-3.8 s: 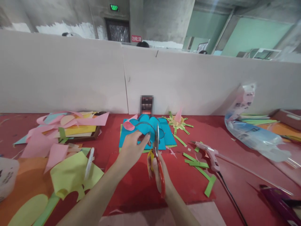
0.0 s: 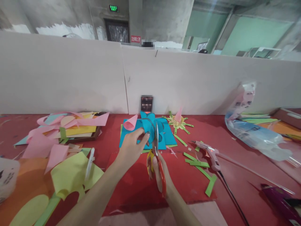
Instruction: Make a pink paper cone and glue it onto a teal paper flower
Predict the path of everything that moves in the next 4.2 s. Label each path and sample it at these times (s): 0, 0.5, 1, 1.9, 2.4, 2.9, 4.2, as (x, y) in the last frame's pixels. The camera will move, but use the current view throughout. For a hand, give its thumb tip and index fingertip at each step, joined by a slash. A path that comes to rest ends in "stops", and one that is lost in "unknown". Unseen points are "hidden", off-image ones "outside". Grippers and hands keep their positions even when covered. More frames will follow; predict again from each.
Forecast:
left hand: (149, 133)/(147, 142) (149, 133)/(146, 142) (147, 132)/(142, 141) (145, 131)/(139, 140) (145, 130)/(138, 139) (148, 133)/(143, 141) (148, 134)/(144, 141)

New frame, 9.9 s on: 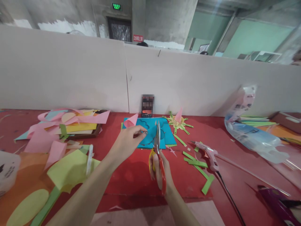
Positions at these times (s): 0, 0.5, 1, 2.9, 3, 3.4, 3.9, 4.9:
scissors with red and yellow handles: (158, 153) (157, 154) (157, 153) (160, 152) (165, 151) (169, 142) (168, 145) (171, 149)
teal paper flower: (151, 137) (151, 138) (150, 138) (141, 146) stops
teal paper circle: (147, 132) (147, 132) (146, 131) (141, 127) (143, 130) (150, 149) (155, 150) (146, 150)
left hand: (146, 133)/(148, 133) (146, 132)/(148, 133) (145, 131)/(146, 133) (139, 127)/(141, 127) (140, 131)/(143, 131) (143, 148)/(145, 151) (152, 149)/(153, 152) (135, 150)/(140, 148)
right hand: (153, 154)/(150, 158) (153, 155)/(151, 161) (152, 155)/(151, 160) (156, 152)/(153, 157) (159, 150)/(160, 155) (169, 150)/(171, 148) (173, 152)/(174, 147) (155, 148)/(153, 148)

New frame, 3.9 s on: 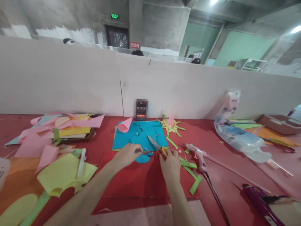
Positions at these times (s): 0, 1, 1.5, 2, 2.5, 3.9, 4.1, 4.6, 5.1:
teal paper flower: (143, 157) (143, 157) (143, 157) (143, 157) (143, 157) (143, 157) (143, 157) (130, 151) (129, 148)
teal paper circle: (146, 152) (137, 153) (135, 158) (134, 161) (133, 158) (101, 128) stops
left hand: (143, 151)/(144, 154) (127, 153)/(132, 151) (131, 157)/(133, 156) (131, 157)/(132, 160) (126, 153)/(122, 161) (122, 150)/(122, 141) (125, 153)/(127, 147) (125, 155)/(129, 149) (125, 154)/(129, 149)
right hand: (164, 154)/(165, 150) (146, 150)/(144, 150) (144, 150)/(142, 150) (136, 158)/(139, 163) (140, 154)/(145, 161) (148, 148)/(146, 156) (142, 154)/(142, 153) (141, 157)/(139, 153) (143, 153)/(143, 152)

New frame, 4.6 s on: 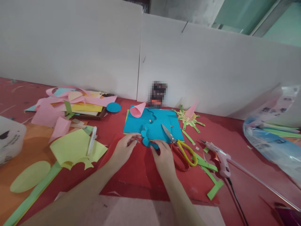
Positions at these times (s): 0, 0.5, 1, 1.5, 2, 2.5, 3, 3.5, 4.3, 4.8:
teal paper flower: (149, 139) (150, 136) (146, 140) (140, 144) (141, 143) (142, 143) (142, 144) (142, 144) (144, 150) (146, 156)
left hand: (137, 140)/(141, 135) (137, 140)/(141, 135) (147, 148)/(147, 145) (146, 152)/(149, 146) (144, 147)/(145, 149) (144, 146)/(144, 150) (145, 148)/(143, 151) (147, 152)/(147, 154) (144, 163)/(141, 165) (143, 152)/(148, 154)
right hand: (154, 146)/(152, 142) (157, 142)/(156, 141) (153, 146)/(153, 146) (155, 143)/(156, 146) (155, 142)/(156, 146) (148, 147)/(149, 154) (149, 148)/(148, 156) (148, 149)/(149, 155) (154, 143)/(153, 152) (157, 143)/(157, 152)

